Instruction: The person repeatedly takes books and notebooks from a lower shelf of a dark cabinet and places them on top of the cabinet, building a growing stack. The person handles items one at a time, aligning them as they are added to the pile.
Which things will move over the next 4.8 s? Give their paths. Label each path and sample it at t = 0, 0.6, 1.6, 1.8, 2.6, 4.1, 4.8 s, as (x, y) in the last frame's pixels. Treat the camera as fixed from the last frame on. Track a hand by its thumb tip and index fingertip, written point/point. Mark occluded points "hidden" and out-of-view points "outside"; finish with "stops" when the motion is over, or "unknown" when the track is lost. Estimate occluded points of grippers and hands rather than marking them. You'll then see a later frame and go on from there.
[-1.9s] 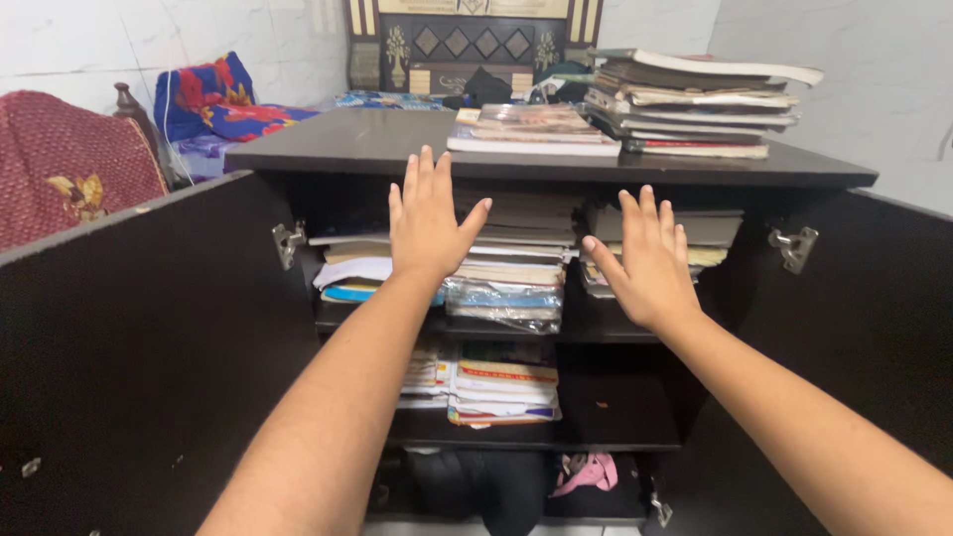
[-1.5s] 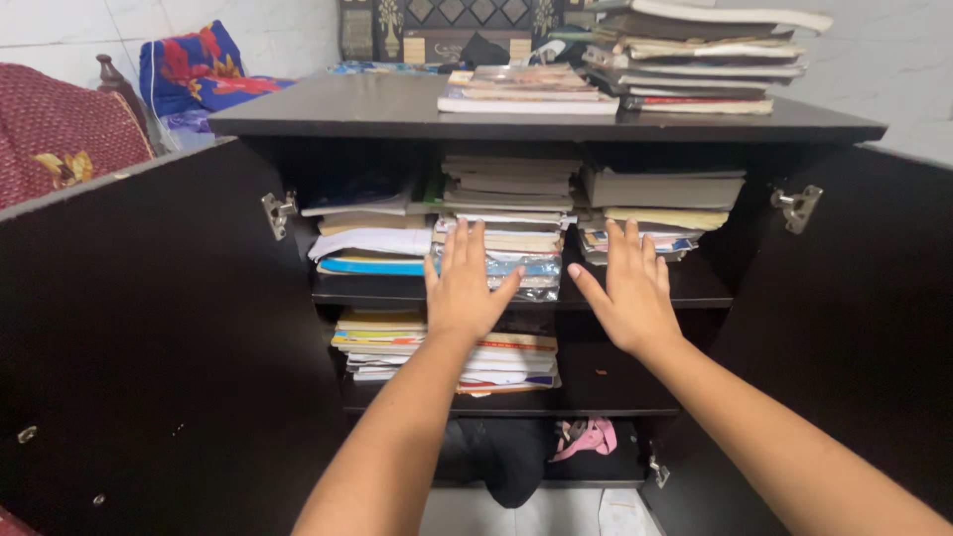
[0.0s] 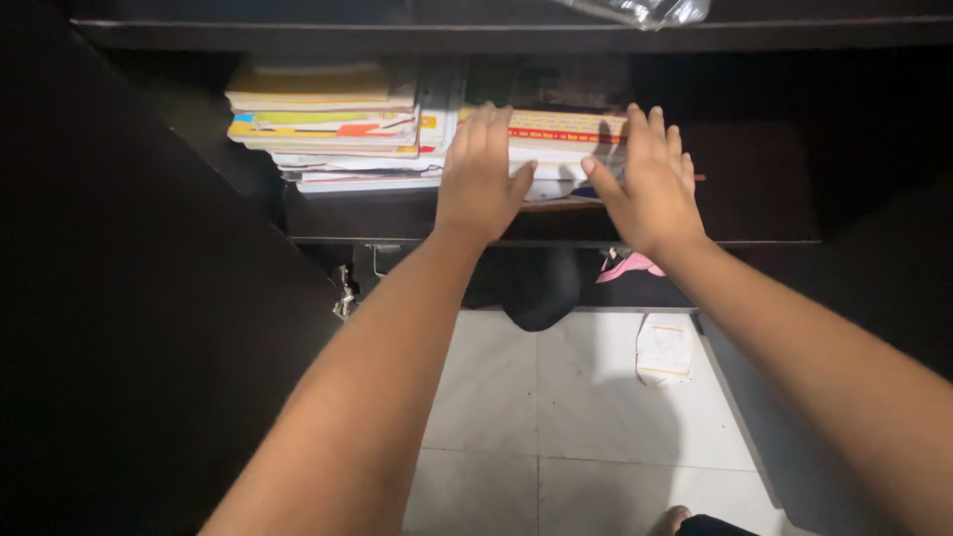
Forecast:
green and yellow book with red border: (548, 107) (566, 95) (567, 105) (560, 119) (562, 154) hidden hidden
left hand: (532, 166)/(508, 110) (531, 124)/(507, 105) (515, 148)/(475, 105) (508, 159)/(455, 135) (506, 157)/(486, 160) outside/(400, 50) unknown
right hand: (585, 167)/(636, 108) (604, 138)/(618, 127) (601, 159)/(657, 120) (603, 176)/(635, 155) (620, 159)/(615, 169) unknown

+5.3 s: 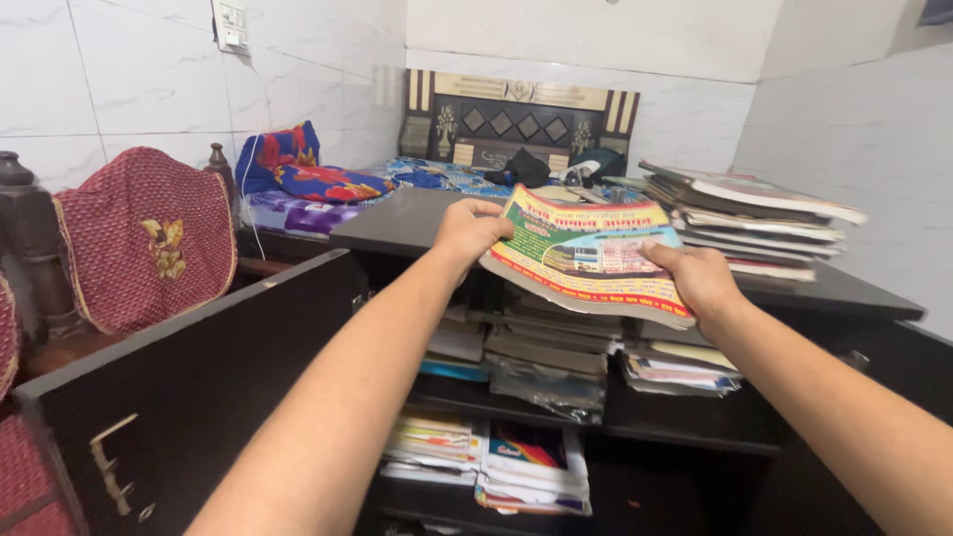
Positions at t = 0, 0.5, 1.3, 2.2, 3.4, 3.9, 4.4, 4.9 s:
green and yellow book with red border: (588, 250) (575, 216) (579, 213) (585, 218) (586, 223) (584, 224) (589, 226) hidden
left hand: (509, 231)/(501, 214) (509, 184)/(512, 208) (557, 250)/(526, 220) (552, 254)/(535, 220) (561, 251)/(539, 215) (561, 251)/(540, 216) (570, 248)/(540, 217) (526, 238)/(515, 246)
right hand: (647, 246)/(642, 265) (644, 194)/(625, 201) (608, 235)/(645, 230) (635, 231)/(652, 223) (638, 228)/(637, 229) (632, 223)/(639, 229) (639, 223)/(645, 229) (625, 259)/(632, 261)

